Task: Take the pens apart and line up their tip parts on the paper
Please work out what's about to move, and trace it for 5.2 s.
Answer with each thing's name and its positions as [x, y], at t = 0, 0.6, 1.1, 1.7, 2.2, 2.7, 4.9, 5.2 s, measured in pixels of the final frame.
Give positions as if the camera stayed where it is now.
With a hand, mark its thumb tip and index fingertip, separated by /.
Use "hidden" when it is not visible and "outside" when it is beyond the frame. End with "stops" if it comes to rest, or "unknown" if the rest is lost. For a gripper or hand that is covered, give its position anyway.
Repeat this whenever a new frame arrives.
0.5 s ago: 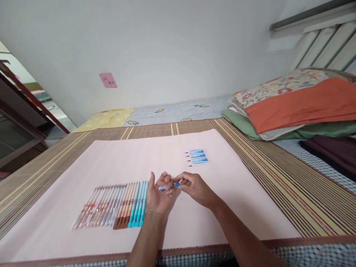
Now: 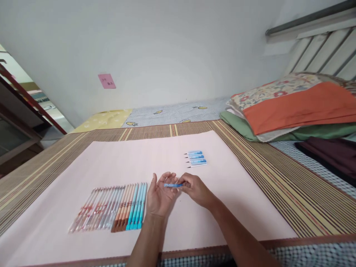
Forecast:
blue pen top half: [174, 185] [202, 169] [200, 167] stops
pale blue pen barrel: [146, 194] [146, 194] [146, 194] [146, 194] [146, 194] [146, 194] hidden [174, 185]
turquoise pen top half: [141, 218] [141, 218] [141, 218] [141, 218] [141, 218] [141, 218] hidden [189, 172]
left hand: [157, 172]/[168, 173] [161, 174]/[167, 173] [164, 175]/[168, 174] [163, 175]/[167, 174] [163, 175]/[167, 175] [164, 175]/[167, 175] [158, 176]/[168, 181] [163, 175]/[164, 177]
right hand: [181, 187]/[179, 187] [209, 170]/[205, 170] [207, 166]/[205, 166] [203, 171]/[200, 171] [203, 171]/[201, 169] [206, 169]/[204, 171] unknown

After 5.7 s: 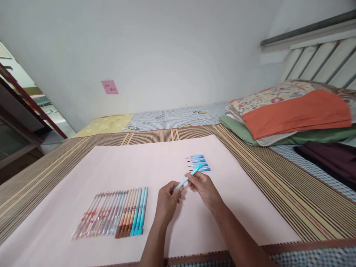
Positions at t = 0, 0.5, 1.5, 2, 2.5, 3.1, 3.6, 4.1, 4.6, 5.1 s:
pale blue pen barrel: [181, 184] [184, 183] [180, 187] [178, 189] [170, 181] [176, 182] [182, 184] [184, 186] [203, 177] [203, 174]
turquoise pen top half: [196, 171] [198, 170] [197, 171] [195, 174] [181, 182] [174, 193] [183, 194] [180, 193] [170, 194] [171, 194]
white pen refill with black tip: hidden hidden hidden [186, 181] [172, 173] [181, 176] [195, 174] [188, 186] [216, 174] [213, 174]
left hand: [184, 186]/[184, 192] [181, 182]/[185, 193] [177, 179]/[182, 188] [184, 186]/[184, 187] [170, 180]/[173, 179] [176, 181]/[180, 182] [180, 183]/[185, 186] [181, 184]/[182, 193] [166, 177]/[172, 177] [168, 178]/[174, 178]
right hand: [187, 174]/[185, 177] [188, 175]/[186, 177] [186, 174]/[186, 179] [195, 170]/[191, 172] [178, 177]/[176, 189] [186, 175]/[185, 179] [205, 165]/[200, 169] [184, 186]/[178, 185] [210, 176]/[209, 176] [211, 174]/[208, 175]

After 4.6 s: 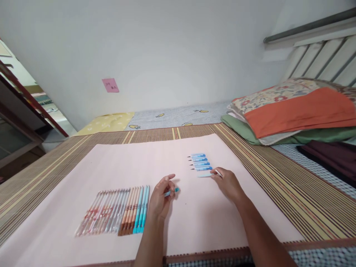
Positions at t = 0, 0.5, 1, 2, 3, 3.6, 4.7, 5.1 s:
turquoise pen top half: [172, 192] [174, 192] [174, 192] [175, 193] [176, 193] [188, 200] [185, 199] [185, 199]
left hand: [168, 176]/[175, 175] [171, 176]/[176, 176] [172, 177]/[177, 177] [172, 177]/[178, 177] [173, 177]/[178, 177] [185, 181]/[190, 178] stops
right hand: [212, 174]/[211, 175] [213, 173]/[210, 174] [213, 171]/[212, 173] [213, 171]/[211, 172] [214, 171]/[212, 171] [211, 171]/[207, 168] [190, 182]/[194, 173] [189, 181]/[194, 173]

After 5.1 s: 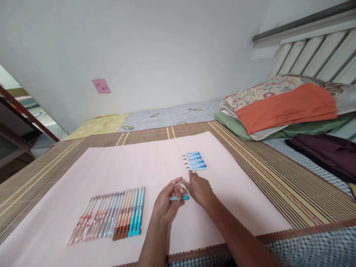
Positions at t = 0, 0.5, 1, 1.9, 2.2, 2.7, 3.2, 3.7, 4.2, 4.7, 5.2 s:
white pen refill with black tip: hidden hidden hidden hidden hidden [208, 179] [199, 172] [202, 171] [199, 171] stops
right hand: [184, 180]/[189, 171] [185, 180]/[189, 173] [191, 180]/[196, 178] [186, 183]/[189, 173] [185, 181]/[190, 173] [204, 162]/[199, 168] [205, 170]/[204, 172] [213, 172]/[214, 172] [208, 171]/[210, 174] stops

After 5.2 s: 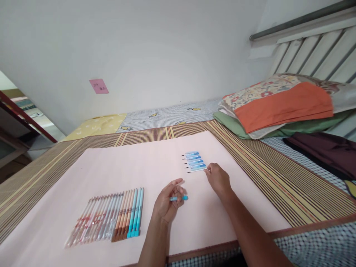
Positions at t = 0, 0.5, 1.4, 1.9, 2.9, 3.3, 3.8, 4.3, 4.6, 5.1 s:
turquoise pen top half: [179, 199] [179, 198] [178, 194] [178, 188] [199, 174] [197, 173] [197, 172] [196, 172] [196, 172] [199, 171]
left hand: [177, 181]/[182, 180] [177, 181]/[182, 180] [166, 175]/[177, 178] [169, 176]/[178, 181] [171, 178]/[180, 181] stops
right hand: [206, 169]/[208, 171] [207, 170]/[208, 171] [177, 196]/[173, 194] [180, 187]/[177, 187] [205, 173]/[199, 174] [203, 172]/[198, 173] [202, 171]/[198, 173] [202, 170]/[198, 173] [201, 171]/[198, 173] [204, 171]/[199, 168]

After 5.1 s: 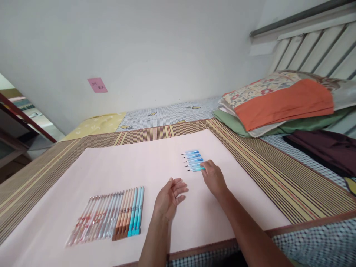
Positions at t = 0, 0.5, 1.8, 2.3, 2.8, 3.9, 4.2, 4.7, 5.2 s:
turquoise pen: [140, 210] [140, 210] [140, 210] [140, 210] [139, 210] [160, 231] [184, 263] outside outside
right hand: [204, 169]/[199, 166] [216, 162]/[212, 160] outside outside outside outside outside outside outside

